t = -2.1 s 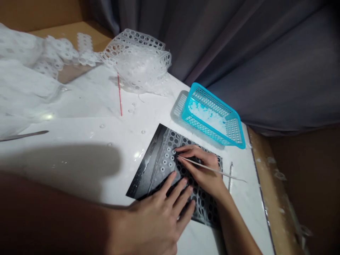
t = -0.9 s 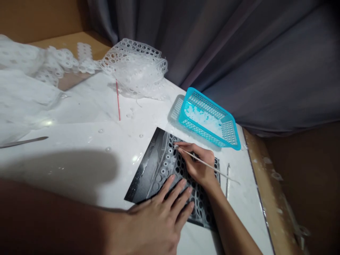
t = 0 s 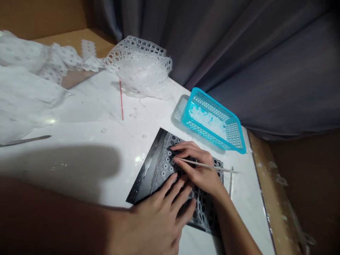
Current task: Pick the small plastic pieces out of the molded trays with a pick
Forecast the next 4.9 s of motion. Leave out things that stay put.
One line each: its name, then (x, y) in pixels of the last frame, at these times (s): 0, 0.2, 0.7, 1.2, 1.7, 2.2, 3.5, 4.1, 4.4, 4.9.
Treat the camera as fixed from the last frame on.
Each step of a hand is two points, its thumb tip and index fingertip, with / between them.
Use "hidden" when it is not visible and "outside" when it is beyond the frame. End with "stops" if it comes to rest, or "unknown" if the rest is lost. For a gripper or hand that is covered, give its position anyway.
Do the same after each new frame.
white flat-handled pick: (206, 166) (205, 168) (200, 191) (200, 172) (258, 138) (212, 173) (199, 202) (232, 140) (216, 155) (193, 164)
left hand: (186, 231)/(196, 200) (186, 232)/(196, 200) (188, 233)/(196, 199) (187, 235)/(198, 200) (185, 233)/(197, 200) (188, 233)/(197, 200) (189, 234)/(196, 200) (177, 212)/(197, 201) (173, 212)/(201, 203) (170, 211)/(198, 204)
right hand: (176, 158)/(176, 162) (176, 157)/(175, 162) (176, 165)/(167, 163) (178, 152)/(172, 154) (223, 124)/(224, 128) (181, 164)/(181, 168) (182, 168)/(174, 170) (223, 121)/(216, 120) (194, 157)/(195, 160) (176, 167)/(180, 172)

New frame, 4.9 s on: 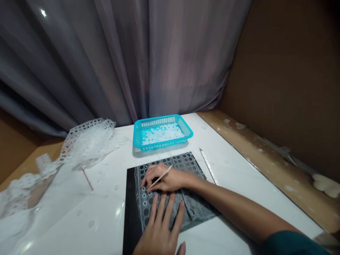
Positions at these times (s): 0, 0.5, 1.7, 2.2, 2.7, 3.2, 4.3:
white flat-handled pick: (159, 178) (164, 195) (175, 146) (169, 183) (173, 197) (175, 199) (179, 204)
left hand: (177, 232)/(185, 204) (178, 232)/(183, 206) (178, 237)/(184, 205) (187, 241)/(184, 204) (189, 242)/(183, 201) (189, 244)/(184, 204) (189, 244)/(184, 206)
right hand: (146, 193)/(152, 193) (148, 191)/(149, 193) (160, 143)/(159, 144) (150, 197)/(153, 198) (154, 200)/(155, 206) (157, 196)/(155, 201) (156, 199)/(160, 207)

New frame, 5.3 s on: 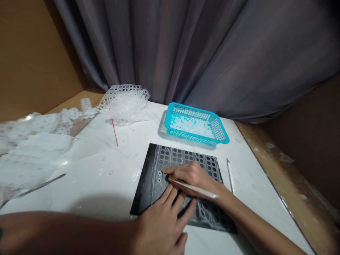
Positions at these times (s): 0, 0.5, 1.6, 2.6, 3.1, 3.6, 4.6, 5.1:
white flat-handled pick: (193, 188) (192, 181) (195, 175) (215, 139) (187, 173) (185, 175) (188, 166) (222, 144)
right hand: (172, 179)/(170, 183) (170, 181)/(169, 185) (171, 173)/(172, 178) (193, 129)/(192, 131) (163, 176)/(165, 179) (163, 177)/(165, 181) (164, 167)/(165, 172) (199, 132)/(200, 133)

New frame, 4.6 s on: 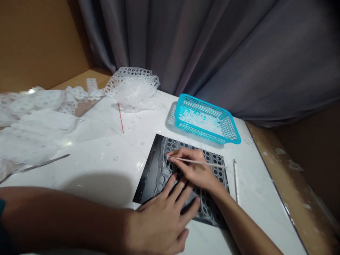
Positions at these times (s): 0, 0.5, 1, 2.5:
white flat-handled pick: (197, 162) (239, 144) (193, 175) (197, 191)
right hand: (171, 160)/(172, 166) (212, 128)/(213, 129) (166, 177)/(168, 181) (172, 174)/(165, 180)

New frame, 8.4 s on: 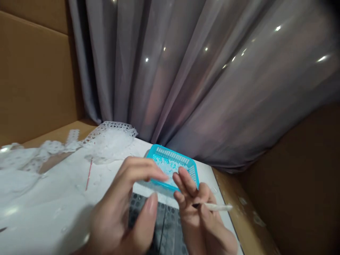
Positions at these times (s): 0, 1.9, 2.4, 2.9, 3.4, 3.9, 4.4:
white flat-handled pick: (214, 207) hidden (221, 237) (217, 240) (193, 254) (209, 222) (208, 227)

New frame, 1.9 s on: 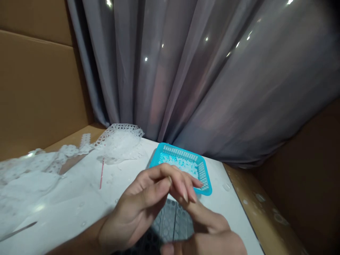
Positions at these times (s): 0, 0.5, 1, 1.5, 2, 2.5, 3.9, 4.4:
white flat-handled pick: hidden (234, 232) (229, 235) (205, 250) (221, 217) (219, 222) (216, 211) (213, 217)
left hand: (172, 177)/(185, 202) (173, 166)/(185, 171) (168, 169)/(173, 170) (164, 171)/(169, 174) (173, 169)/(176, 163) (173, 169)/(177, 167) (177, 169)/(176, 163) (172, 170)/(172, 167)

